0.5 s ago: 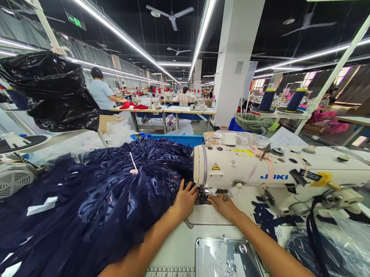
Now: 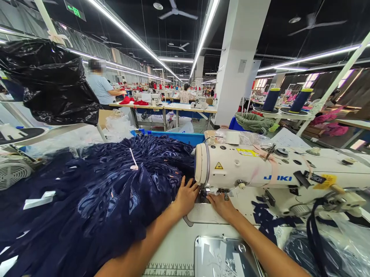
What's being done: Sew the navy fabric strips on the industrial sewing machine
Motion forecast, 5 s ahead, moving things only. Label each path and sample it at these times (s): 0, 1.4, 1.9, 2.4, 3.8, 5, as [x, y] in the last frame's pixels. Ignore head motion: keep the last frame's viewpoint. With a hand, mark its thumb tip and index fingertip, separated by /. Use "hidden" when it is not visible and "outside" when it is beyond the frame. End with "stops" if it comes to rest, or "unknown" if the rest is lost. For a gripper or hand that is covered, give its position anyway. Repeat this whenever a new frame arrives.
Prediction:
tied bundle of navy fabric pieces: [112, 194] [112, 194] [112, 194] [112, 194] [88, 213] [68, 228]
left hand: [193, 195]/[199, 193] [197, 202]/[201, 192] [199, 201]/[199, 197] [198, 211]/[199, 203] [132, 197]/[136, 197] outside/[121, 241]
right hand: [207, 197]/[206, 196] [216, 201]/[208, 199] unknown

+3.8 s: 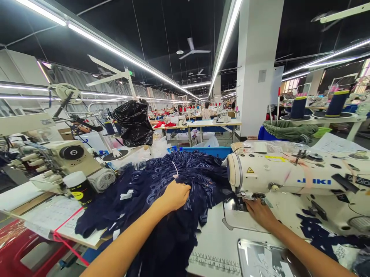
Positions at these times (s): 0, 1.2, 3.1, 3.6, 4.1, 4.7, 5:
tied bundle of navy fabric pieces: [162, 199] [156, 204] [158, 198] [174, 176] [172, 178] [167, 188] [167, 186]
left hand: [185, 191]/[187, 193] [186, 245]/[181, 222] [199, 251]/[204, 255] [206, 210]/[214, 211] [202, 208]/[215, 209] [211, 214]/[212, 215] [207, 212]/[211, 217]
right hand: [249, 202]/[244, 200] [188, 220]/[183, 209] [211, 211]/[208, 204] [210, 188]/[208, 184] [266, 201]/[265, 200] outside [247, 242]/[244, 242]

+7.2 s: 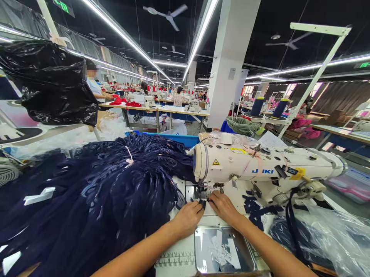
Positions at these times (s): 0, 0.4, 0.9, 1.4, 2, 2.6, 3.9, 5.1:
navy fabric strip: [201, 203] [202, 203] [202, 203] [202, 199] [201, 195] [202, 193] [199, 190] [196, 190]
left hand: [198, 217]/[203, 214] [199, 217]/[203, 215] [198, 217]/[203, 215] [202, 213]/[204, 210] [203, 208]/[204, 207] [203, 202]/[205, 199] [191, 205]/[200, 200] [190, 195]/[192, 192]
right hand: [211, 200]/[209, 203] [206, 199]/[205, 204] [206, 201]/[204, 205] [209, 200]/[202, 199] [213, 199]/[203, 195] [212, 196]/[203, 193] [207, 201]/[201, 198] [208, 189]/[203, 191]

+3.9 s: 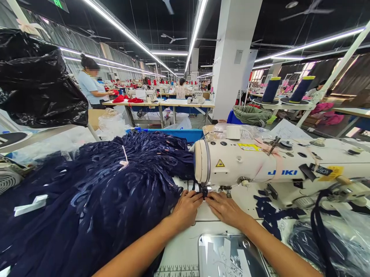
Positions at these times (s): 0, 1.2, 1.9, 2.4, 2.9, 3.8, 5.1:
navy fabric strip: hidden hidden hidden hidden hidden [211, 227] [206, 208]
left hand: [195, 209]/[205, 203] [193, 197]/[195, 193] [194, 195]/[198, 190] [197, 192]/[201, 188] unknown
right hand: [212, 205]/[205, 200] [214, 190]/[208, 192] [213, 194]/[208, 194] [212, 195]/[208, 193] [211, 194]/[207, 192] [255, 197]/[253, 204] [227, 210]/[218, 210]

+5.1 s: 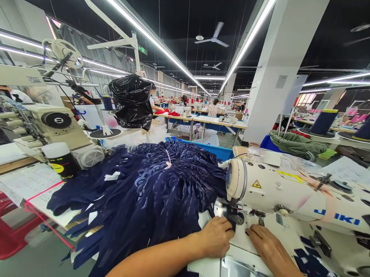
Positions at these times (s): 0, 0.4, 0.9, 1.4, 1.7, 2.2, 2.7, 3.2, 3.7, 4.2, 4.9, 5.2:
navy fabric strip: [232, 225] [233, 225] [233, 224] [233, 224] [233, 225] [233, 224] [233, 221] [233, 220] [234, 220] [233, 222] [232, 215] [233, 213]
left hand: [230, 245]/[230, 238] [229, 245]/[231, 238] [230, 244]/[230, 238] [229, 244]/[231, 238] [229, 245]/[230, 238] [230, 243]/[231, 237] [230, 236]/[235, 232] [229, 238]/[234, 233] [228, 237]/[232, 235] [227, 233]/[233, 233] [231, 229]/[235, 226] [232, 228]/[235, 225]
right hand: [256, 236]/[245, 233] [252, 230]/[245, 234] [239, 226]/[235, 223] [239, 224]/[238, 222] [240, 224]/[239, 225] [239, 223]/[238, 223] [242, 220]/[239, 223] [238, 217]/[234, 219] [237, 216]/[235, 221] [242, 225]/[232, 221] [247, 224]/[234, 215] [246, 223]/[234, 213]

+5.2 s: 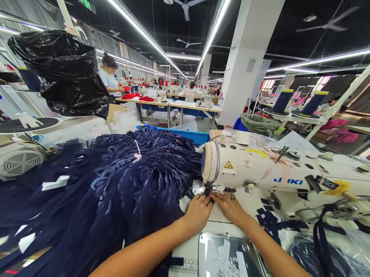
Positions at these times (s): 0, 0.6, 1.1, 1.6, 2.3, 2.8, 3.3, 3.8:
navy fabric strip: [209, 195] [209, 195] [206, 191] [207, 192] [206, 192] [206, 191] [204, 189] [203, 191]
left hand: [209, 209]/[211, 205] [207, 207]/[212, 205] [198, 203]/[207, 200] [198, 212]/[208, 204] [198, 208]/[208, 202] [198, 207]/[207, 200] [197, 199]/[206, 194] [197, 196]/[198, 192]
right hand: [221, 201]/[210, 195] [219, 199]/[210, 193] [214, 202]/[207, 199] [215, 205]/[207, 201] [214, 205]/[208, 203] [214, 204]/[208, 201] [213, 202]/[209, 196] [210, 190]/[210, 190]

